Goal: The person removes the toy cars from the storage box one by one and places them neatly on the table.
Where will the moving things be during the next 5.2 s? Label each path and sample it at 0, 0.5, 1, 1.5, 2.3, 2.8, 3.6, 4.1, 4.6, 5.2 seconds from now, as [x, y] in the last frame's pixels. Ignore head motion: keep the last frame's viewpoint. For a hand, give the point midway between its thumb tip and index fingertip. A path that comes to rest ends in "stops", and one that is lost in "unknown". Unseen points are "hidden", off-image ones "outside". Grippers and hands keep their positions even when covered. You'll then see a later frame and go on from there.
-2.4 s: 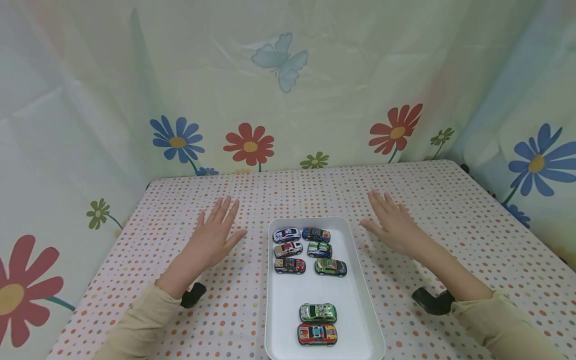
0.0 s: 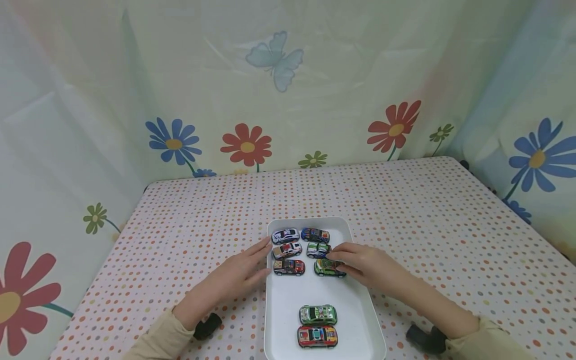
green and yellow toy car: [329, 268] [327, 268] [327, 269] [351, 222] [363, 230] stops
blue, green and white toy car: [319, 250] [319, 250] [319, 250] [319, 250] [319, 250] [319, 250] [313, 250] [313, 249] [353, 219] [392, 227]
right hand: [345, 264] [340, 270] [339, 268] [365, 222] [376, 229] [356, 218] [324, 253] [324, 249] [365, 223] [403, 227]

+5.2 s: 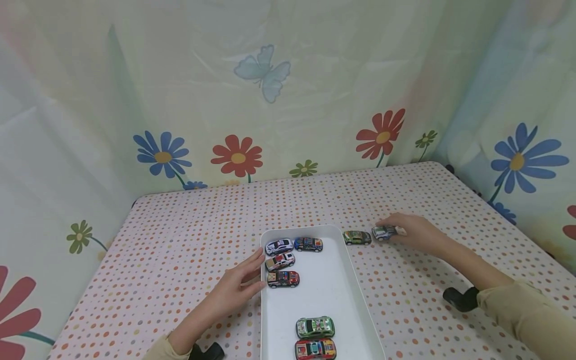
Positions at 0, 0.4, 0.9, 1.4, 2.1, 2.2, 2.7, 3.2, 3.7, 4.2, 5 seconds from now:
dark blue toy car: [308, 244] [308, 244] [308, 244] [307, 245] [311, 238] [314, 235] [359, 242] [362, 256] stops
right hand: [396, 233] [395, 237] [347, 233] [322, 246] [325, 238] [330, 235] [375, 243] [376, 255] [369, 247] [323, 318] [320, 329]

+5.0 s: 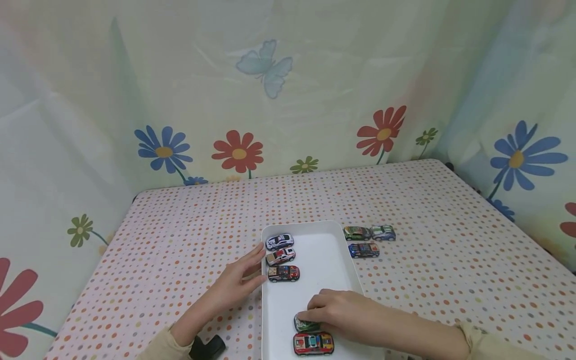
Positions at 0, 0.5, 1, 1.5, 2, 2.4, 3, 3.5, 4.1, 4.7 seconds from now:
green and white toy car: [312, 322] [336, 274] [386, 242] [396, 245] stops
red and orange toy car: [313, 344] [313, 344] [313, 344] [313, 344] [313, 344] [313, 344] [311, 344] [311, 336] [365, 253] [372, 268]
right hand: [321, 323] [349, 275] [397, 243] [408, 244] [406, 248] [349, 297] [318, 353] [315, 341] [376, 258] [380, 267]

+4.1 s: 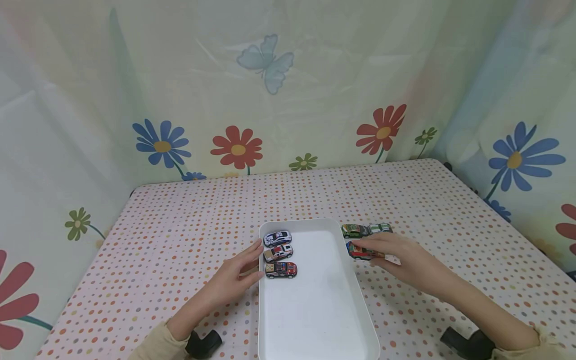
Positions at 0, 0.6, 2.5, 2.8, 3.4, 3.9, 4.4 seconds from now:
red and orange toy car: [363, 251] [369, 266] hidden hidden [369, 266] stops
black and red toy car: [281, 270] [281, 270] [278, 270] [278, 269] [352, 244] [407, 262] [403, 265]
right hand: [373, 256] [377, 265] [288, 275] [289, 270] [363, 245] [416, 265] [407, 260]

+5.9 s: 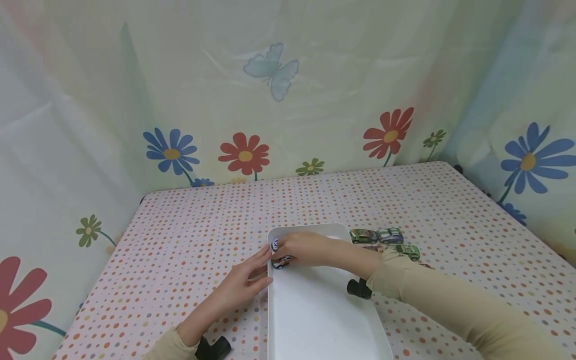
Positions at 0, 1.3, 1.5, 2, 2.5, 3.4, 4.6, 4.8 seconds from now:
white and red toy car: [284, 260] [388, 292] stops
white and blue toy car: [276, 244] [276, 244] [276, 244] [276, 244] [284, 244] [284, 246] [375, 256] [409, 272]
right hand: [294, 262] [399, 295] [395, 297] [370, 254] [305, 250] [298, 250] [389, 258] [417, 272]

